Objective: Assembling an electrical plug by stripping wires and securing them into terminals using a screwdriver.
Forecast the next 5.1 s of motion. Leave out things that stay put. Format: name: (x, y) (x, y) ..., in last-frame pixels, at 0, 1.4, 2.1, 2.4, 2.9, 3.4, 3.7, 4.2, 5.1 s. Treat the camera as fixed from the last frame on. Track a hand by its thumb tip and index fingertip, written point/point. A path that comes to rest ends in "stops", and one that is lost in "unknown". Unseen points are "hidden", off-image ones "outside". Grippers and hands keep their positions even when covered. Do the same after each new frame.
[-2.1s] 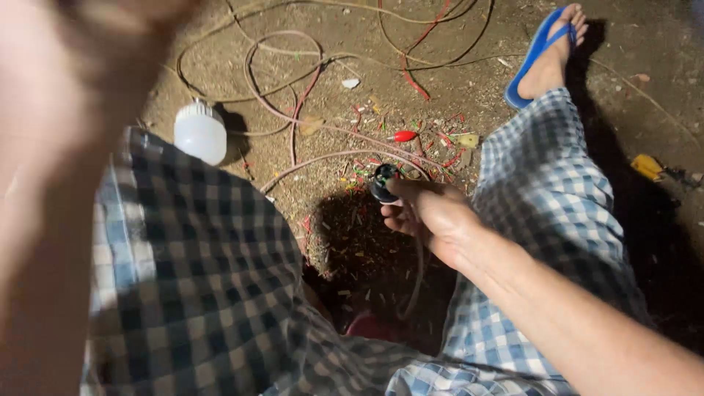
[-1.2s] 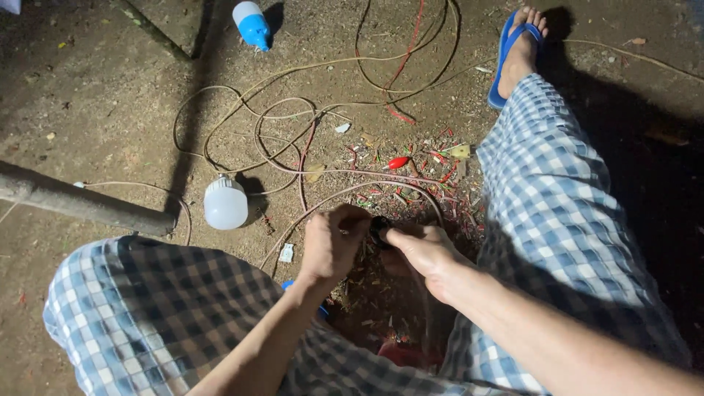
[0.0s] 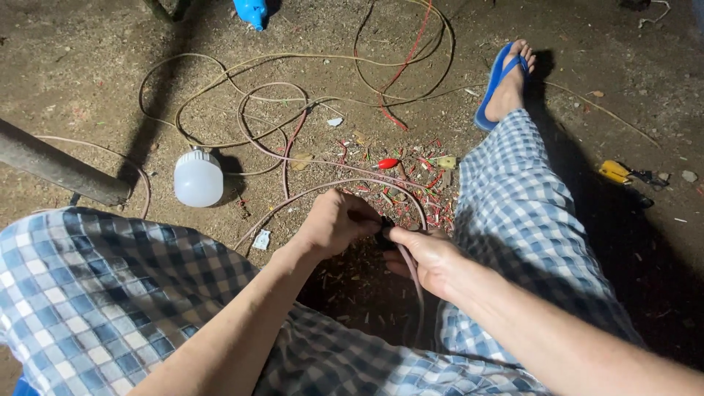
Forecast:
left hand: (375, 229)/(378, 219) (372, 212)/(375, 206) (372, 219)/(374, 212) stops

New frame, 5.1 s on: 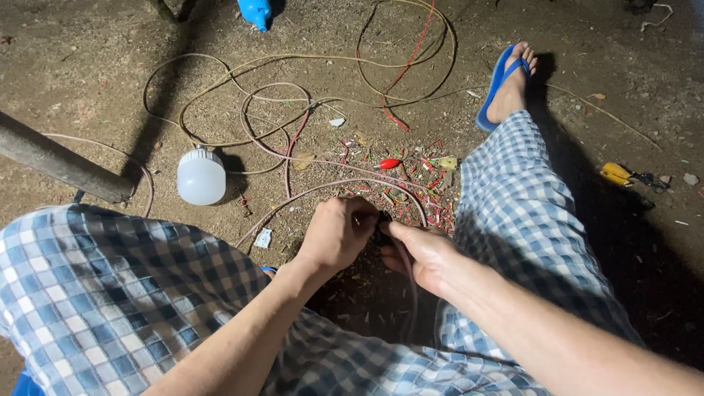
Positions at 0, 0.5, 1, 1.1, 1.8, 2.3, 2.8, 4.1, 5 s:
left hand: (373, 221)/(379, 215) (367, 222)/(373, 216) (367, 220)/(367, 215) (369, 220)/(375, 215) (369, 224)/(369, 222) (366, 222)/(364, 216) (369, 217)/(369, 212) (369, 224)/(371, 223) (376, 224)/(375, 219)

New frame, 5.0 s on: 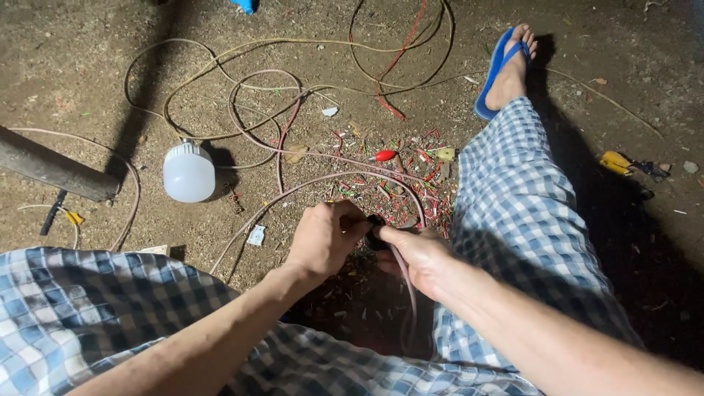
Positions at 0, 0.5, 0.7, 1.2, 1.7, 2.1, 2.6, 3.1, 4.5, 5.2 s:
round black plug body: (375, 231) (369, 243) (363, 254) (372, 228) (363, 251) (366, 264) (372, 238) (370, 244) (374, 241) (358, 194)
pink electrical cable: (410, 290) (410, 299) (412, 306) (407, 292) (413, 306) (420, 315) (413, 304) (411, 308) (417, 298) (398, 261)
left hand: (367, 228)/(366, 222) (357, 232)/(363, 231) (354, 245)/(354, 246) (359, 224)/(360, 221) (353, 239)/(358, 242) (355, 256)/(358, 254) (359, 234)/(364, 228) (349, 242)/(357, 236) (366, 231)/(368, 231) (323, 176)/(325, 194)
right hand: (378, 233)/(388, 239) (374, 243)/(385, 245) (367, 256)/(377, 258) (377, 227)/(383, 236) (373, 252)/(379, 254) (375, 264)/(390, 257) (377, 242)/(384, 245) (376, 248)/(385, 248) (379, 243)/(388, 244) (362, 195)/(369, 202)

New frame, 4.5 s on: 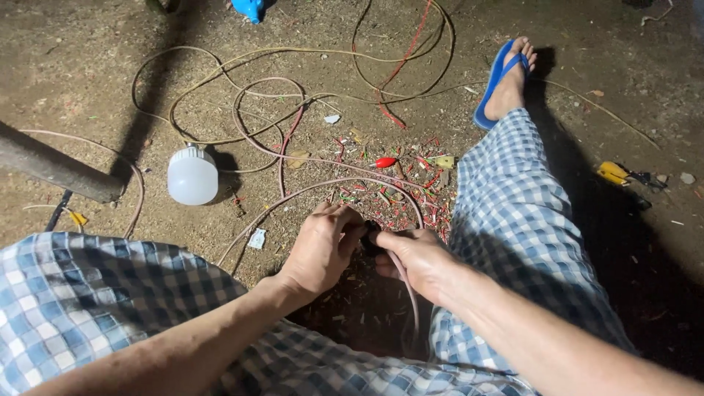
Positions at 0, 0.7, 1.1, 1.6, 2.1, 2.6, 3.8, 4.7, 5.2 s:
round black plug body: (371, 238) (355, 191) (354, 203) (340, 241) (327, 232) (318, 229) (339, 219) (345, 221) (340, 226)
pink electrical cable: (411, 295) (393, 256) (388, 264) (375, 291) (351, 287) (343, 287) (367, 281) stops
clear-handled screwdriver: (401, 226) (401, 226) (401, 226) (401, 226) hidden hidden (370, 226) (371, 228) (356, 232)
left hand: (363, 227)/(364, 227) (321, 173)/(323, 192) (337, 186)/(354, 204) (326, 229)/(348, 237) (308, 221)/(329, 233) (298, 220)/(317, 231) (321, 208)/(336, 222) (327, 207)/(339, 223) (325, 217)/(334, 223)
right hand: (375, 240)/(384, 242) (359, 192)/(366, 199) (352, 205)/(363, 207) (335, 232)/(351, 255) (421, 259)/(409, 246) (408, 249)/(407, 240) (380, 230)/(367, 219) (381, 231)/(365, 213) (378, 229)/(369, 234)

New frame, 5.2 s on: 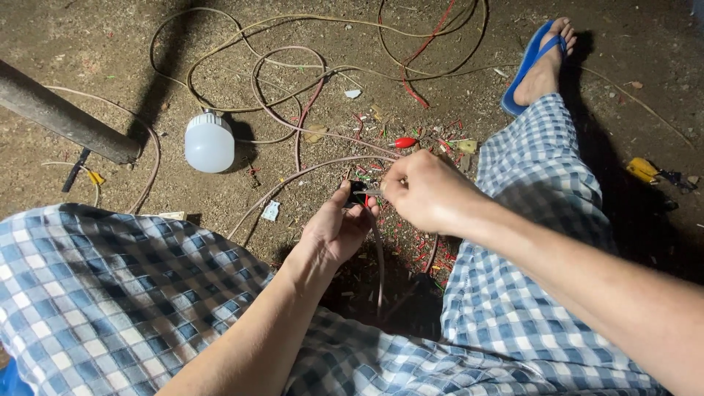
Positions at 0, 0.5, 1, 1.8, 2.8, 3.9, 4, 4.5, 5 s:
clear-handled screwdriver: (377, 191) (386, 192) (381, 197) (378, 199) (385, 187) (388, 182) (388, 182) (387, 184) (386, 189)
left hand: (342, 183)/(350, 191) (345, 187)/(352, 197) (342, 188)/(349, 195) (340, 191)/(348, 202) (341, 185)/(350, 196) (345, 181)/(358, 200) (344, 181)/(359, 200) (345, 181)/(358, 202) (351, 188)/(353, 206)
right hand: (400, 189)/(389, 195) (397, 196)/(398, 193) (395, 189)/(402, 196) (391, 192)/(378, 193) (404, 177)/(408, 181) (395, 185)/(386, 177) (395, 186)/(386, 177) (400, 189)/(381, 178) (394, 192)/(381, 182)

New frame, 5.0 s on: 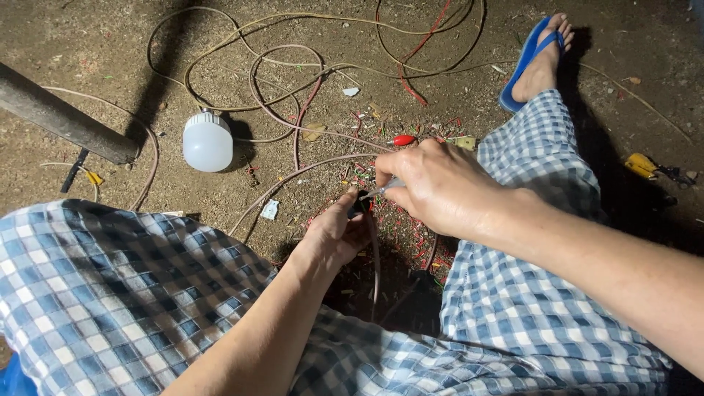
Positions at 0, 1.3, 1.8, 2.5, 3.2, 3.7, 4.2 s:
round black plug body: (359, 204) (355, 205) (353, 203) (326, 151) (231, 42) hidden hidden
pink electrical cable: (376, 260) (379, 262) (376, 261) (362, 220) (279, 146) (254, 163) (243, 188)
clear-handled screwdriver: (385, 187) (383, 187) (375, 192) (399, 172) hidden hidden (375, 188)
black plug cap: (421, 279) (421, 279) (421, 279) (421, 279) (421, 279) (421, 279) (350, 235)
left hand: (350, 188)/(352, 206) (345, 190)/(349, 209) (341, 192)/(328, 213) (315, 152)/(326, 161) (216, 48)/(237, 51) (140, 52)/(189, 62) (148, 74)/(160, 83)
right hand: (394, 190)/(380, 180) (393, 185)/(388, 189) (393, 186)/(399, 200) (411, 178)/(415, 172) (393, 227)/(375, 215) (376, 219)/(357, 189) (371, 272)/(374, 258)

